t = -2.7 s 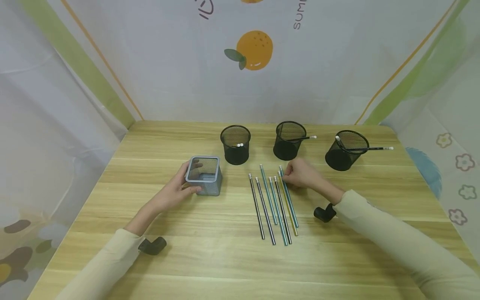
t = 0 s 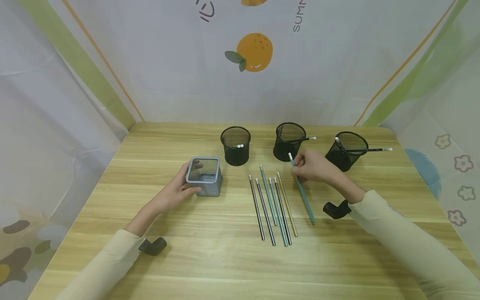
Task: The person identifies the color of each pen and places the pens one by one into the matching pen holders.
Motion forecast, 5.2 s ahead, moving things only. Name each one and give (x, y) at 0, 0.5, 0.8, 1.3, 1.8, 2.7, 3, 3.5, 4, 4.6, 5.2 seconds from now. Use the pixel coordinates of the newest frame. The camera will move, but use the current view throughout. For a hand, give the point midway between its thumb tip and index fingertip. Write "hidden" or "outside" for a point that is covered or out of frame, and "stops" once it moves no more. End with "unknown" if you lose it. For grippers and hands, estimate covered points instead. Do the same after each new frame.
teal pencil with white eraser: (302, 189) (302, 185) (297, 178) (283, 164) (268, 156) (247, 149) (243, 148) (243, 146) (245, 141) (230, 140) (219, 144)
right hand: (291, 170) (293, 164) (289, 158) (280, 146) (267, 141) (243, 134) (239, 134) (241, 130) (245, 125) (231, 125) (220, 130)

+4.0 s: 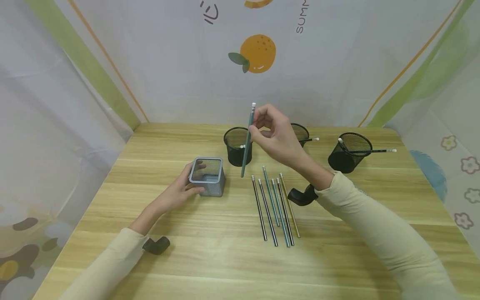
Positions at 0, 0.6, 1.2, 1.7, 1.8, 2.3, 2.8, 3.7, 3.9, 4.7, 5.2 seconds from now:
teal pencil with white eraser: (247, 142) (233, 140) (222, 145) (220, 166) stops
right hand: (248, 126) (234, 125) (223, 131) (222, 142) (226, 140) (262, 137) (278, 146) (289, 165) (291, 169) (287, 183) (284, 184)

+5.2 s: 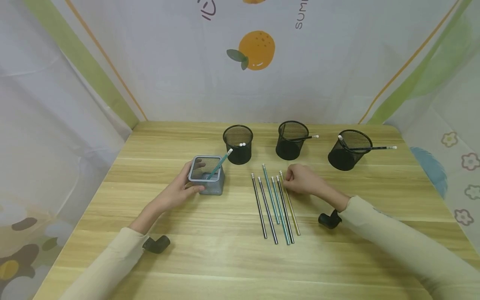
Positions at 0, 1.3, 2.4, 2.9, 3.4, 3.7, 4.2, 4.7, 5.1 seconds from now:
yellow pencil with white eraser: (290, 203) (298, 197) (302, 188) (299, 177) (295, 164) (292, 159) (287, 151) (279, 146) (274, 139)
right hand: (284, 182) (287, 180) (294, 168) (295, 158) (295, 149) (293, 144) (289, 139) (282, 135) (276, 128)

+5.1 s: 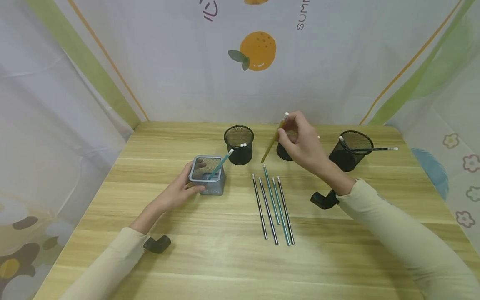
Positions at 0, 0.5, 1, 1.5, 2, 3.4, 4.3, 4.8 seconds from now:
yellow pencil with white eraser: (275, 139) (266, 125) (261, 117) (255, 121) (252, 130) hidden hidden hidden
right hand: (277, 128) (268, 117) (262, 109) (256, 111) (252, 120) (269, 126) (282, 137) (285, 143)

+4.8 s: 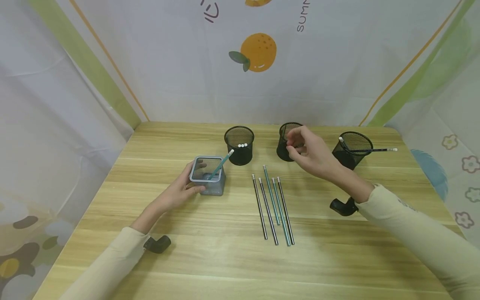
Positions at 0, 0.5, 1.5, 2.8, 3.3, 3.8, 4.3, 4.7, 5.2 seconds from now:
black pencil with white eraser: (286, 211) (286, 211) (286, 211) (293, 208) (298, 206) (300, 200) (303, 191) (304, 181) (304, 166)
right hand: (285, 144) (287, 152) (281, 182) (283, 189) (286, 186) (290, 179) (291, 167) (294, 159) (299, 146)

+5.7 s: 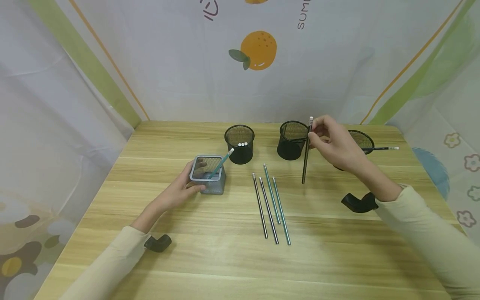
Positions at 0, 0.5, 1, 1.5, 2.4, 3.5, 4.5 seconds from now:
black pencil with white eraser: (307, 152) (314, 130) (317, 115) (313, 111) (288, 138) stops
right hand: (307, 134) (319, 116) (325, 100) (318, 98) (305, 108) (303, 122) (285, 166)

